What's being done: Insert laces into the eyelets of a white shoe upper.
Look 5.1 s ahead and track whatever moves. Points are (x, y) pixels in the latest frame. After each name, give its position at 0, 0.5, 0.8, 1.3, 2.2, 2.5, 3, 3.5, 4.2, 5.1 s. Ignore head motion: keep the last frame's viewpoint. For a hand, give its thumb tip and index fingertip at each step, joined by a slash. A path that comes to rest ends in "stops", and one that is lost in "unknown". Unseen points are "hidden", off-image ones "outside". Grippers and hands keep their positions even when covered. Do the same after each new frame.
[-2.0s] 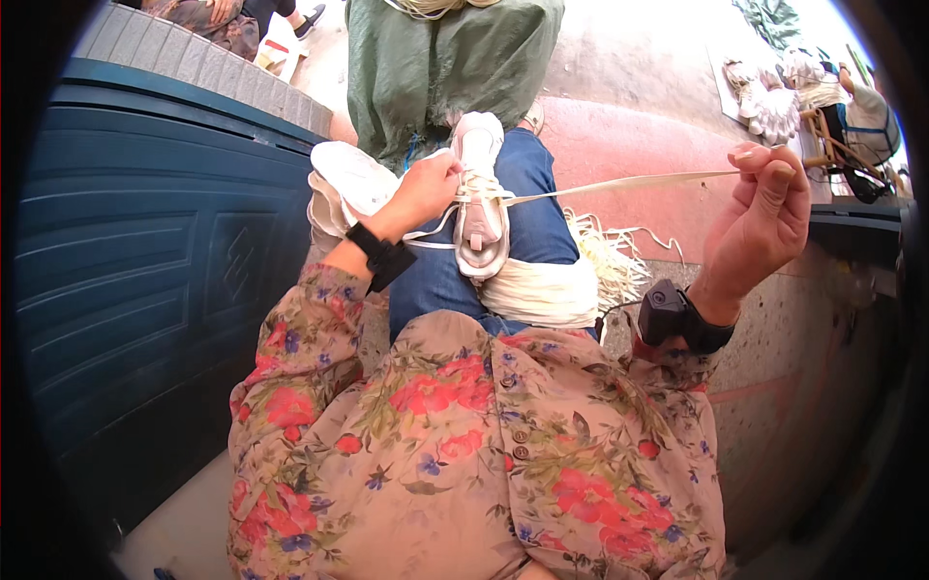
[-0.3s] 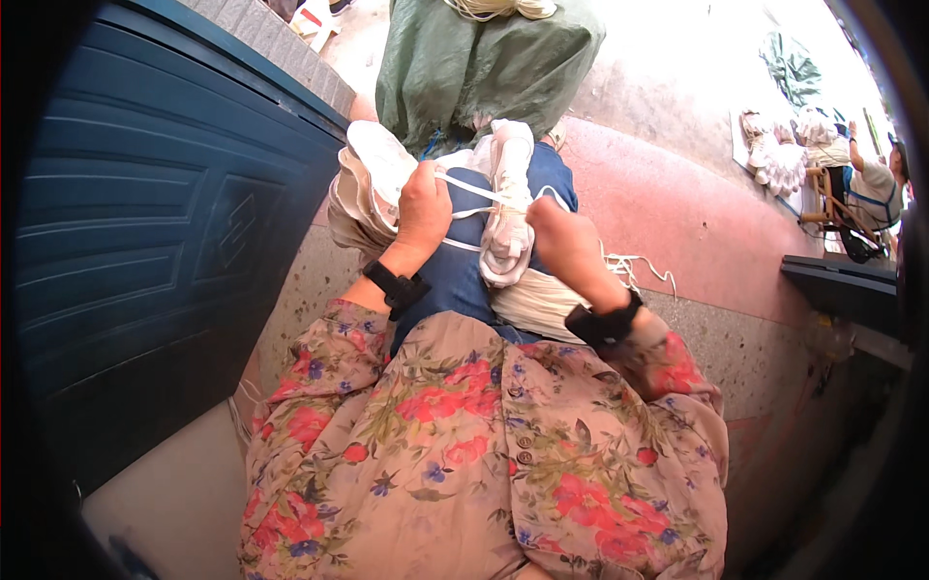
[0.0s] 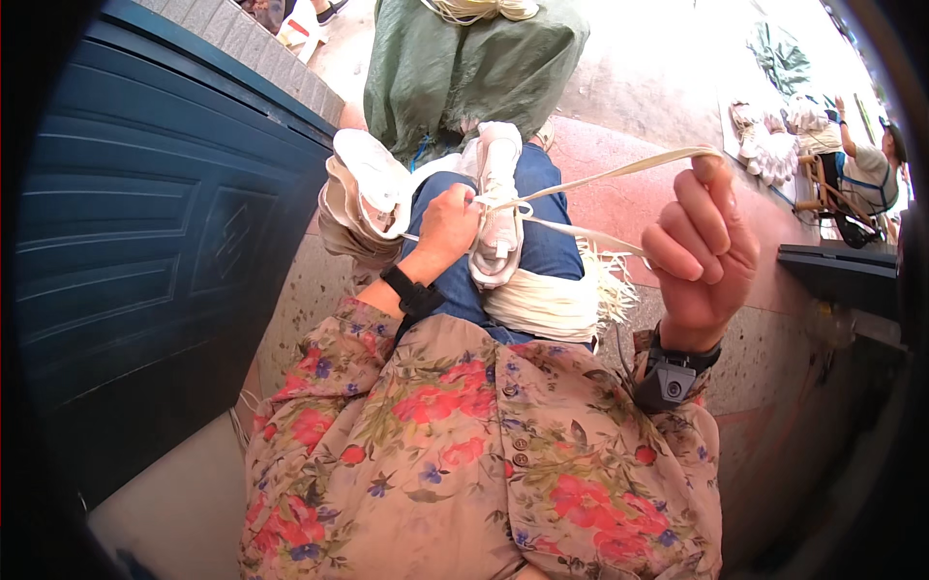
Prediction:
white shoe upper: (496, 210) (497, 201) (496, 191) (493, 212) (487, 210) (482, 207) (486, 205) (483, 198) (486, 227) (486, 227)
white shoe upper: (373, 174) (373, 174) (373, 174) (373, 174) (373, 174) (373, 174) (373, 174) (373, 174) (373, 174) (343, 182)
flat white shoelace: (595, 177) (566, 166) (571, 168) (476, 200) (467, 207) (467, 209) (486, 205) (477, 204) (490, 206) (490, 206)
stack of white shoe uppers: (353, 215) (353, 215) (353, 215) (353, 215) (353, 215) (353, 215) (353, 215) (353, 215) (353, 215) (356, 242)
left hand: (471, 201)/(470, 201) (509, 245)/(513, 221) (515, 232)/(515, 241) (313, 120)/(329, 123) (449, 225)/(440, 238) (455, 219)/(451, 222) (476, 221)/(472, 220) (475, 234)/(477, 227) (438, 139)/(424, 123) (293, 158)/(283, 138)
right hand: (718, 166)/(708, 162) (695, 141)/(682, 132) (693, 121)/(672, 113) (568, 226)/(564, 218) (520, 228)/(518, 224) (514, 233)/(525, 228) (525, 229)/(527, 226) (519, 229)/(519, 228) (546, 174)/(545, 167) (548, 275)/(546, 273)

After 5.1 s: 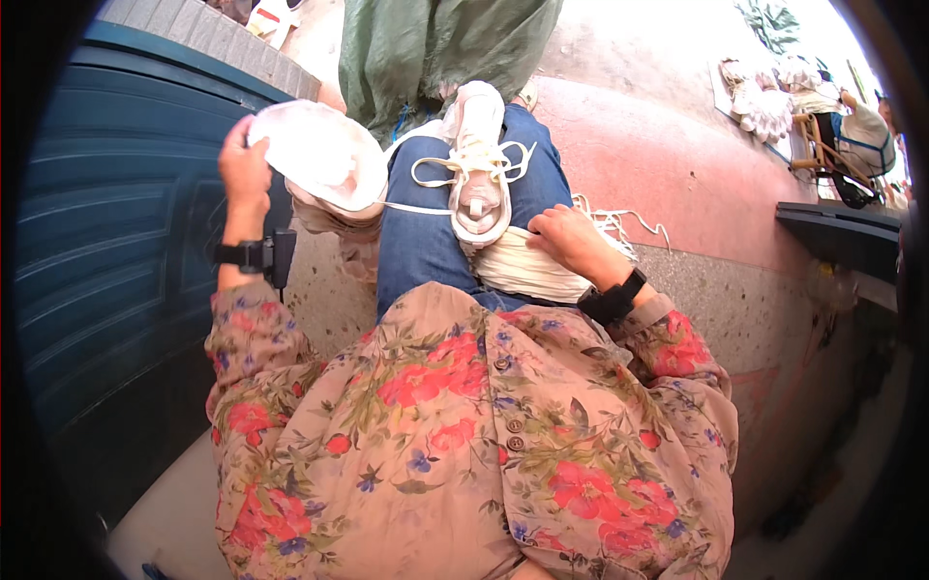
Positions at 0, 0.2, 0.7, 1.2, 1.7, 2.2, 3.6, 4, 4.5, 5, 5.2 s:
white shoe upper: (319, 152) (354, 119) (354, 128) (436, 114) (443, 127) (517, 146) (482, 146) (488, 139) (492, 149) (486, 150) (486, 155)
flat white shoelace: hidden hidden hidden hidden hidden hidden hidden (524, 166) (550, 225) (516, 190) (522, 222)
stack of white shoe uppers: (334, 210) (333, 186) (326, 200) (348, 171) (317, 168) (329, 171) stops
left hand: (266, 134)/(255, 116) (301, 70)/(287, 33) (374, 95)/(350, 64) (398, 193)/(401, 180) (347, 185)/(332, 197) (487, 200)/(489, 164) (481, 195)/(482, 188) (508, 198)/(504, 192) (510, 182)/(515, 181) (514, 212)/(509, 224) (478, 184)/(459, 190)
right hand: (544, 234)/(542, 232) (545, 228)/(545, 228) (501, 152)/(493, 124) (438, 177)/(438, 170) (446, 189)/(450, 200) (571, 136)/(560, 143) (519, 189)/(525, 189) (524, 185)/(533, 187) (556, 118)/(547, 139) (522, 167)/(505, 177) (528, 147)/(519, 147)

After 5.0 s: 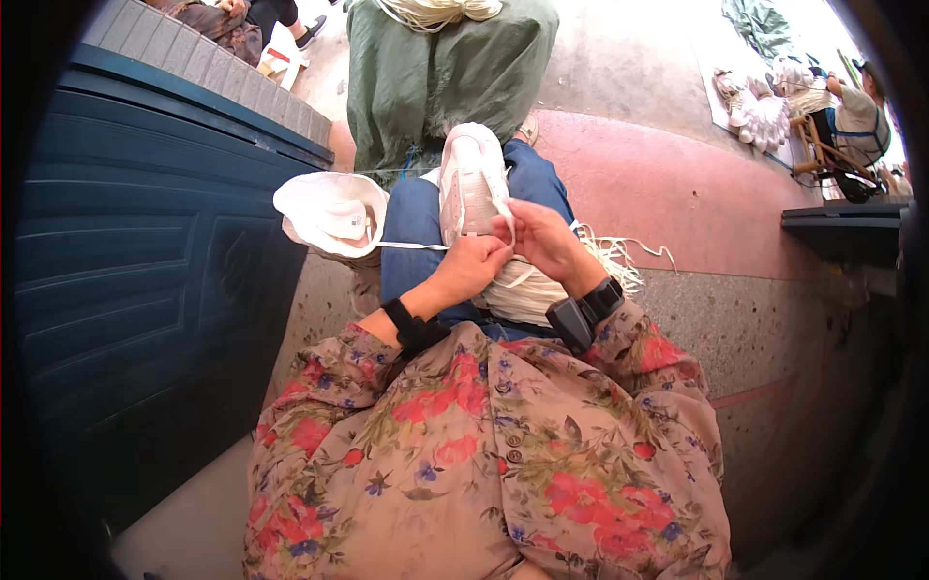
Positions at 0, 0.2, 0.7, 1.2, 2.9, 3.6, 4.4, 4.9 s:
white shoe upper: (475, 188) (477, 194) (474, 194) (473, 189) (470, 198) (468, 203) (471, 208) (473, 208)
flat white shoelace: (508, 225) (516, 256) (557, 242) (556, 242) (511, 262) (507, 247) (502, 254) (501, 255)
left hand: (507, 247)/(504, 258) (472, 221)/(455, 228) (453, 228)/(442, 225) (460, 240)/(463, 219) (454, 187)/(446, 180) (459, 215)/(449, 208) (461, 187)/(449, 184) (454, 184)/(450, 173)
right hand: (512, 202)/(497, 213) (517, 182)/(508, 183) (487, 231)/(490, 231) (482, 225)/(475, 233) (513, 212)/(508, 218) (483, 182)/(484, 184) (470, 179)/(470, 184) (469, 181)/(464, 171)

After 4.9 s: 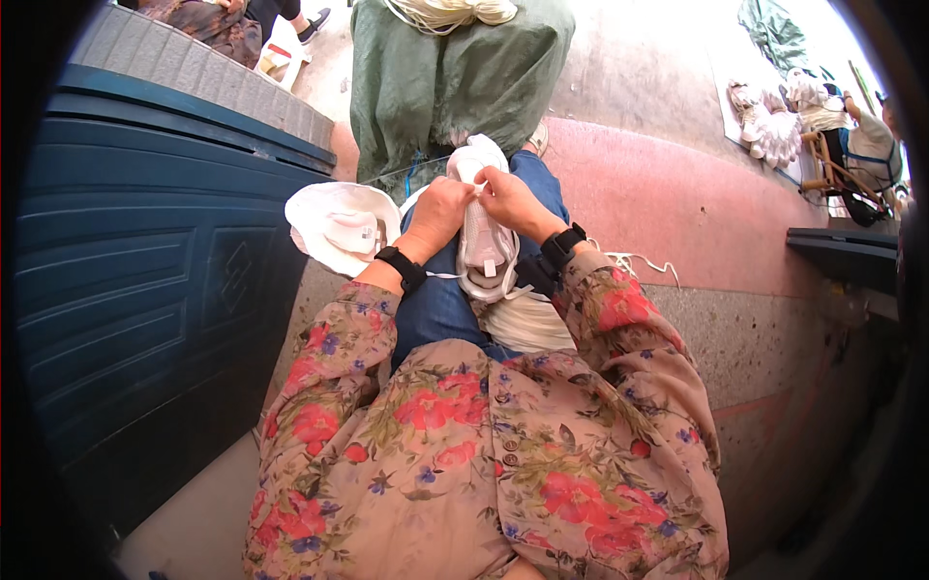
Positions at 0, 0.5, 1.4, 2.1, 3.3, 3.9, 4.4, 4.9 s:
flat white shoelace: (511, 268) (463, 197) (488, 195) (478, 195) (481, 197) (474, 193) (461, 194) (459, 187)
left hand: (468, 196)/(465, 186) (129, 243)/(132, 236) (457, 211)/(459, 216) (462, 204)/(457, 208) (465, 209)/(464, 204) stops
right hand: (483, 195)/(479, 184) (706, 227)/(696, 218) (506, 209)/(504, 210) (499, 199)/(501, 198) (510, 208)/(500, 197) (501, 209)/(501, 205) (471, 219)/(478, 214) (479, 208)/(487, 205)

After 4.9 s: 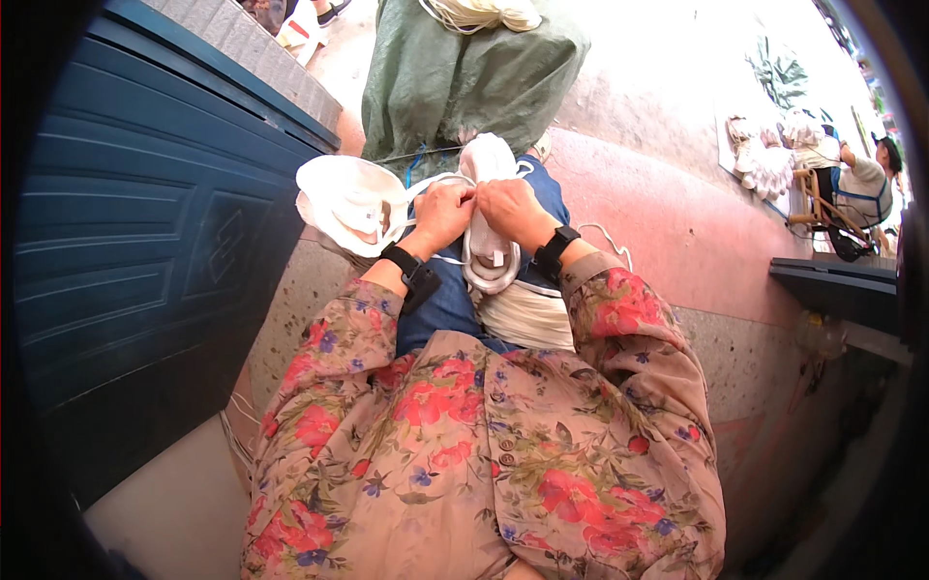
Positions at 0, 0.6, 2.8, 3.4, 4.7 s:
flat white shoelace: (467, 181) (501, 200) (622, 130) (614, 133) (601, 206)
left hand: (477, 200)/(475, 197) (498, 197)/(493, 195) (491, 181)/(497, 175) (482, 166)/(490, 157) (471, 188)/(469, 184)
right hand: (484, 204)/(492, 202) (512, 184)/(504, 184) (844, 84)/(833, 63) (806, 80)/(796, 64) unknown

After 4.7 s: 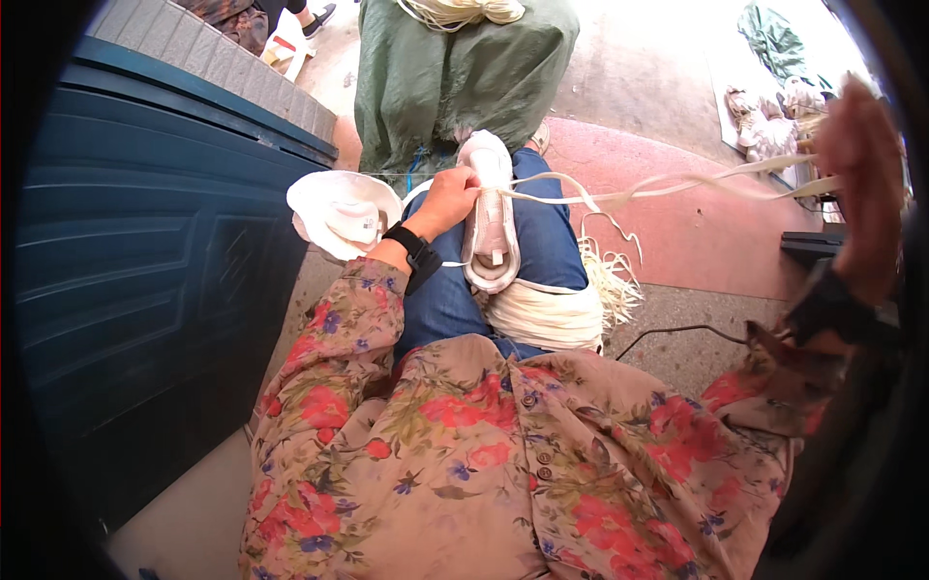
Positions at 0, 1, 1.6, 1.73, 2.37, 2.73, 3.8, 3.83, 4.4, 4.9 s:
flat white shoelace: (610, 196) (527, 202) (536, 204) (531, 204) (534, 205) (534, 210) (495, 183) (509, 190) (487, 190) (482, 188)
left hand: (474, 191)/(472, 187) (471, 191)/(474, 184) (473, 183)/(474, 179) (463, 184)/(469, 176) (471, 183)/(463, 184) (459, 193)/(451, 197) (215, 117)/(208, 139) (179, 142)/(172, 162) (427, 179)/(433, 186) (454, 204)/(451, 205)

